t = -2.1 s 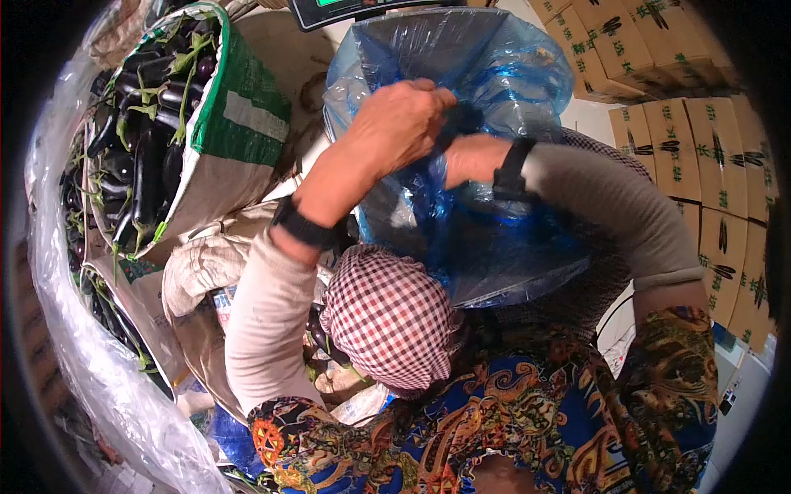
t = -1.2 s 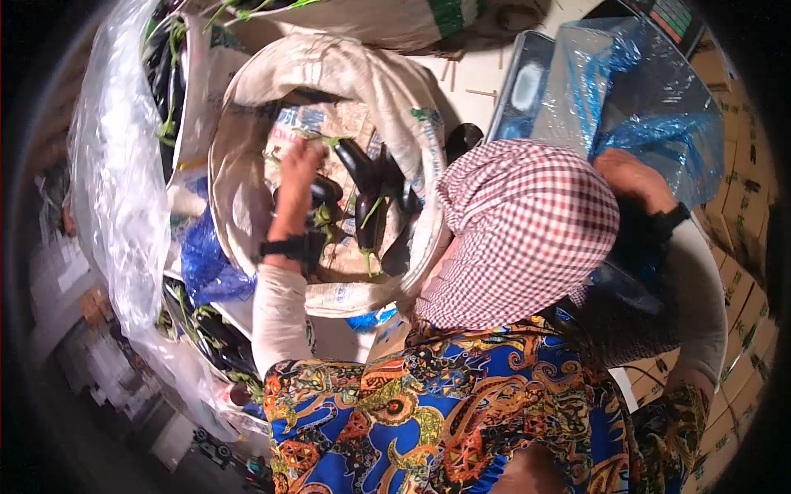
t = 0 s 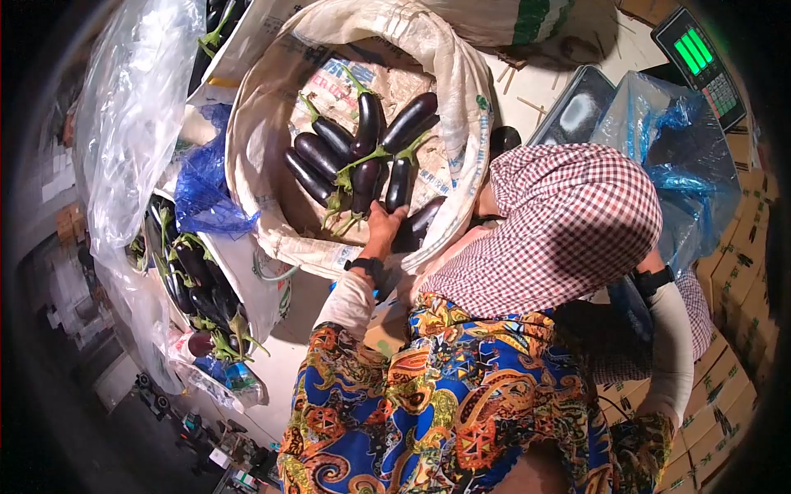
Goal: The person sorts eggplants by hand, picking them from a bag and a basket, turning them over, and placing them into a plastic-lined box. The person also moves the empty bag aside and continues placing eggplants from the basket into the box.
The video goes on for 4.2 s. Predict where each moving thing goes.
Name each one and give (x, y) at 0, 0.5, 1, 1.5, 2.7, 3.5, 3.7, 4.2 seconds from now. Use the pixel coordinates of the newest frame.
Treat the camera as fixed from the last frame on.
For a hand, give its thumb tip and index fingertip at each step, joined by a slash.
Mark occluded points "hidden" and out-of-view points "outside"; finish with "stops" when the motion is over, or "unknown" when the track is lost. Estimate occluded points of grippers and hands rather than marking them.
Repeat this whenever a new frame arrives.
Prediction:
large plump purple eggplant: (419, 222) (411, 208) (390, 141) (674, 102) hidden hidden hidden hidden
left hand: (404, 207)/(389, 206) (411, 228)/(402, 217) (395, 177)/(386, 153) (547, 114)/(563, 30) unknown
right hand: (611, 239)/(614, 230) (623, 245)/(626, 233) (623, 225)/(627, 212) (702, 168)/(682, 155) unknown

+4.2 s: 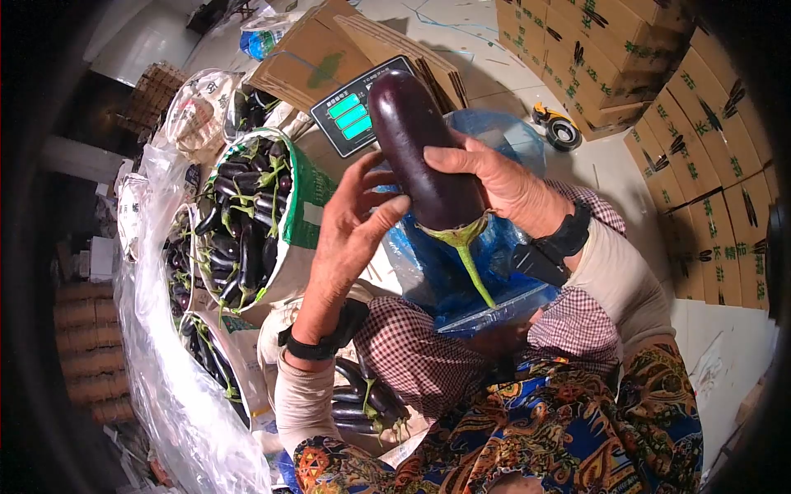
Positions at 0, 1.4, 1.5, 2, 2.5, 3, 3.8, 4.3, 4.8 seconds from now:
large plump purple eggplant: (423, 151) (400, 211) (424, 224) (428, 225) hidden hidden hidden hidden hidden
long dark purple eggplant: (344, 362) (344, 362) (344, 362) (344, 362) (344, 362) (344, 362) (347, 376) (361, 375) (378, 359)
left hand: (410, 202)/(384, 151) (346, 186)/(372, 190) (335, 204)/(354, 204) (356, 312)/(359, 312) (388, 353)/(393, 350) (368, 379)/(361, 377) (350, 387)/(361, 379) (365, 382)/(365, 375) (353, 409)/(345, 411)
right hand: (432, 148)/(403, 140) (397, 239)/(394, 209) (428, 234)/(419, 221) (415, 227)/(425, 230) (411, 236)/(414, 242) (435, 231)/(440, 230) (435, 242)/(440, 225) (415, 252)/(421, 233) (433, 245)/(437, 225)

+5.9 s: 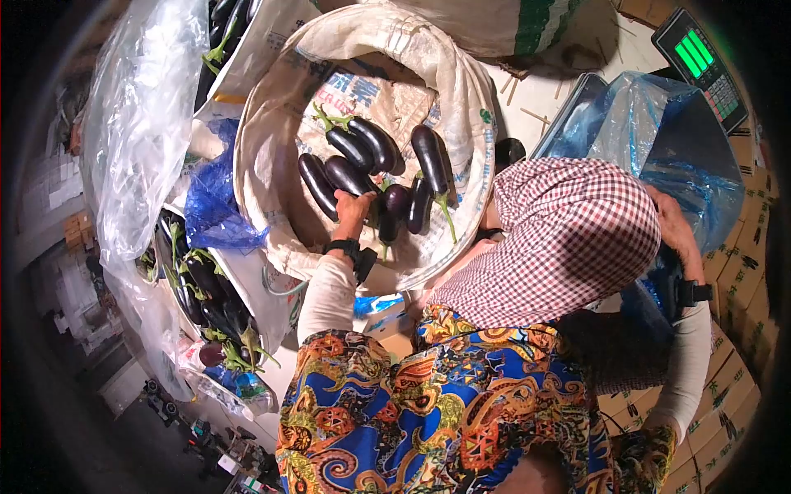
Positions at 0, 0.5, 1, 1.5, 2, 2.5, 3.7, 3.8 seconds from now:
long dark purple eggplant: (429, 161) (429, 161) (407, 123) outside hidden (746, 180) (695, 206) (685, 208)
left hand: (372, 194)/(345, 194) (418, 161)/(397, 153) (406, 135)/(405, 122) outside unknown
right hand: (639, 200)/(637, 189) (639, 202)/(638, 191) (649, 196)/(647, 179) (686, 188)/(678, 166) (762, 220)/(741, 177) (736, 235)/(714, 196) (700, 218)/(687, 209) (691, 218)/(680, 218)

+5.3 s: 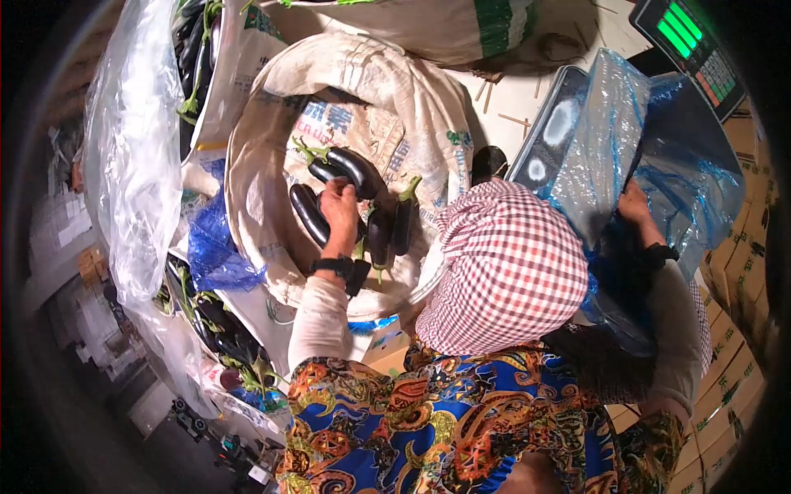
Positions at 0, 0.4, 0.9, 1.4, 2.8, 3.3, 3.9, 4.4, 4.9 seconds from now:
blue plastic box liner: (643, 185) (643, 185) (643, 185) (643, 185) (643, 185) (643, 185) (643, 185) (615, 191) (614, 187)
slim dark eggplant: (403, 226) (403, 226) (403, 226) (403, 226) (700, 166) (711, 205) (687, 196) (646, 173) (630, 169)
curved dark eggplant: (355, 169) (355, 169) (369, 163) stops
left hand: (349, 187)/(346, 180) (366, 180)/(344, 174) (369, 180)/(353, 173) (395, 176)/(376, 175) (745, 260)/(758, 177) (737, 237)/(731, 206) (713, 272)/(695, 233) (666, 213)/(649, 190) (627, 214)/(639, 166)
right hand: (614, 190)/(621, 178) (616, 193)/(621, 182) (618, 205)/(624, 189) (634, 217)/(633, 194) (761, 281)/(761, 225) unknown

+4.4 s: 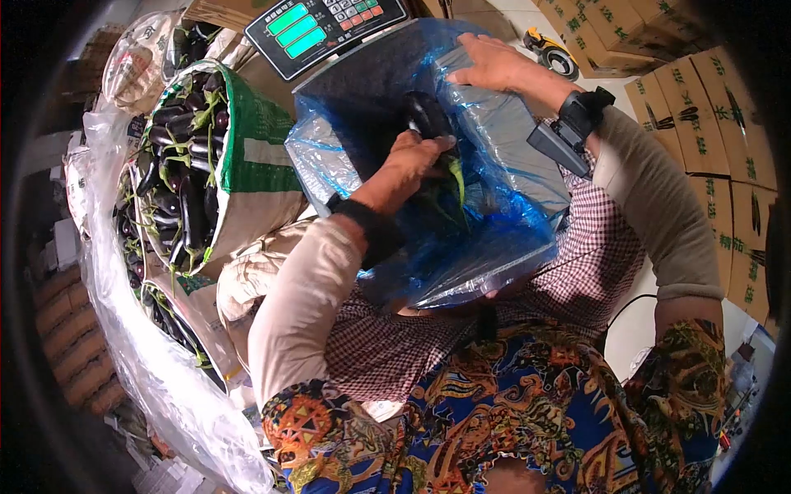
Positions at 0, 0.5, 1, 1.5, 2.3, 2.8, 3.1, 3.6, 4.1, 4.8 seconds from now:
blue plastic box liner: (430, 170) (427, 168) (425, 171) (425, 185) (426, 183) (434, 189) stops
slim dark eggplant: (431, 126) (438, 129) (440, 129) (446, 135) (455, 145) stops
thick glossy purple eggplant: (336, 358) (336, 358) (336, 358) (336, 358) (336, 358) (336, 358) (335, 357) (256, 338) (213, 103) (389, 50)
left hand: (455, 137)/(438, 137) (465, 164)/(428, 126) (456, 160)/(436, 118) (445, 154)/(451, 123) (315, 374)/(314, 372) (350, 365)/(344, 372) (354, 351)/(342, 368) (261, 349)/(268, 347) (180, 173)/(243, 110) (382, 113)/(397, 81)
right hand: (454, 81)/(464, 40) (452, 98)/(458, 50) (457, 101)/(460, 55) (467, 122)/(455, 98) (425, 106)/(429, 73) (409, 102)/(405, 74) (417, 40)/(415, 21) (369, 122)/(361, 114) (359, 76)/(328, 80) (441, 64)/(383, 22)

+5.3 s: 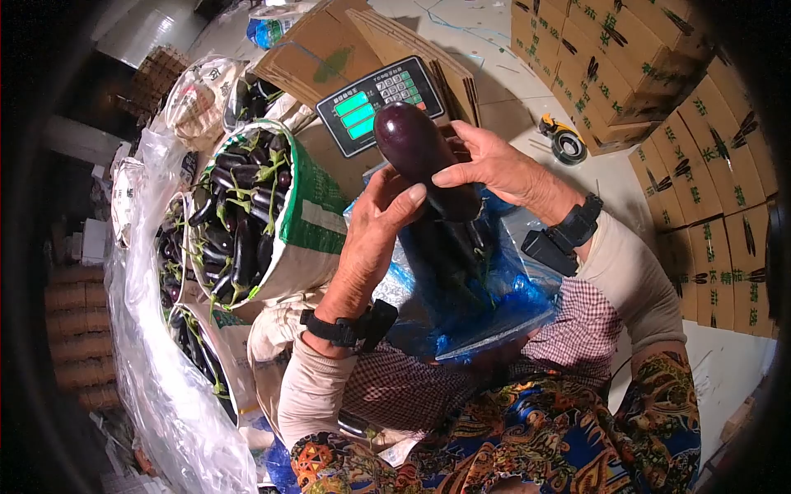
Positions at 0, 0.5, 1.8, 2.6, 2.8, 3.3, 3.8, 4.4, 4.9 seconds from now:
thick glossy purple eggplant: (426, 161) (411, 193) (411, 204) (401, 187) (400, 185) (369, 165) (407, 177) (456, 264) (455, 293)
left hand: (417, 187)/(415, 164) (405, 194)/(406, 179) (399, 206)/(406, 185) (392, 193)/(399, 175) (376, 186)/(383, 166) (315, 181)/(330, 156) (415, 205)/(373, 176) (297, 273)/(304, 256) (357, 373)/(361, 369)
right hand: (440, 180)/(423, 136) (423, 199)/(418, 169) (430, 216)/(430, 182) (437, 222)/(436, 177) (439, 214)/(435, 163) (438, 173)/(451, 148) (452, 135)/(426, 150) (432, 254)/(437, 228) (437, 276)/(448, 245)

